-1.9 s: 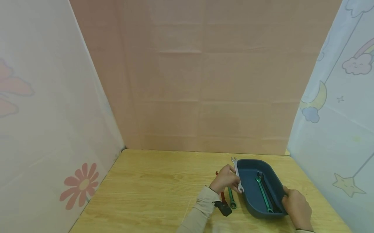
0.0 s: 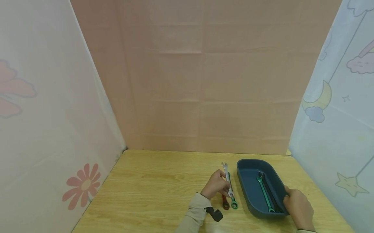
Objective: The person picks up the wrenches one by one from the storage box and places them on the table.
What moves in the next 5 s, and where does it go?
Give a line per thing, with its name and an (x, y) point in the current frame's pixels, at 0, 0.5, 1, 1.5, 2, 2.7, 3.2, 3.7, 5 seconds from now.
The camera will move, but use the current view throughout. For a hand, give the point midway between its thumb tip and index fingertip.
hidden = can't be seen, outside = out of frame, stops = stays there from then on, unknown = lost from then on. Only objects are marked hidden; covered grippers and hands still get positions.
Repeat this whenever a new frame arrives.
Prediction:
silver open-end wrench: (227, 179) (223, 183) (219, 184) (215, 186) stops
left hand: (233, 185) (227, 188) (224, 190) (220, 192) (218, 194) stops

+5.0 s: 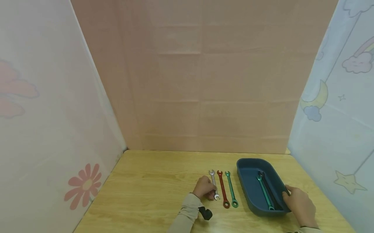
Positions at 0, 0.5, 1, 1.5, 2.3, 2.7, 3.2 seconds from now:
left hand: (218, 193) (218, 192) (219, 187) (219, 184) (222, 176) (225, 173) (231, 172)
right hand: (291, 193) (292, 193) (293, 196) stops

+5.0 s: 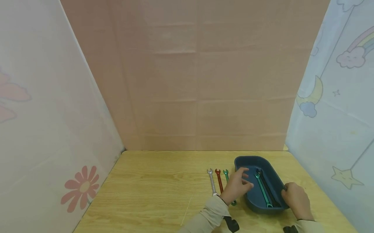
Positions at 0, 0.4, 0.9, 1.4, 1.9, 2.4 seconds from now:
left hand: (256, 179) (258, 180) (262, 181) (265, 183) (268, 184) (269, 185)

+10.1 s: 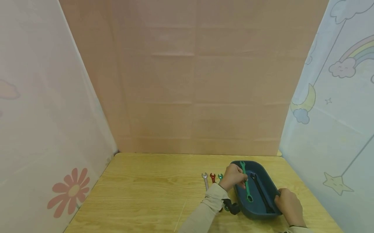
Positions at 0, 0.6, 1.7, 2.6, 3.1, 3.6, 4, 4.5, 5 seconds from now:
green combination wrench: (246, 181) (243, 182) (235, 182) (229, 182) (226, 184) (222, 186) (217, 189) (215, 189) (213, 190)
left hand: (248, 182) (245, 181) (237, 179) (233, 178) (230, 180) (225, 182) (220, 185) (218, 186) (216, 188)

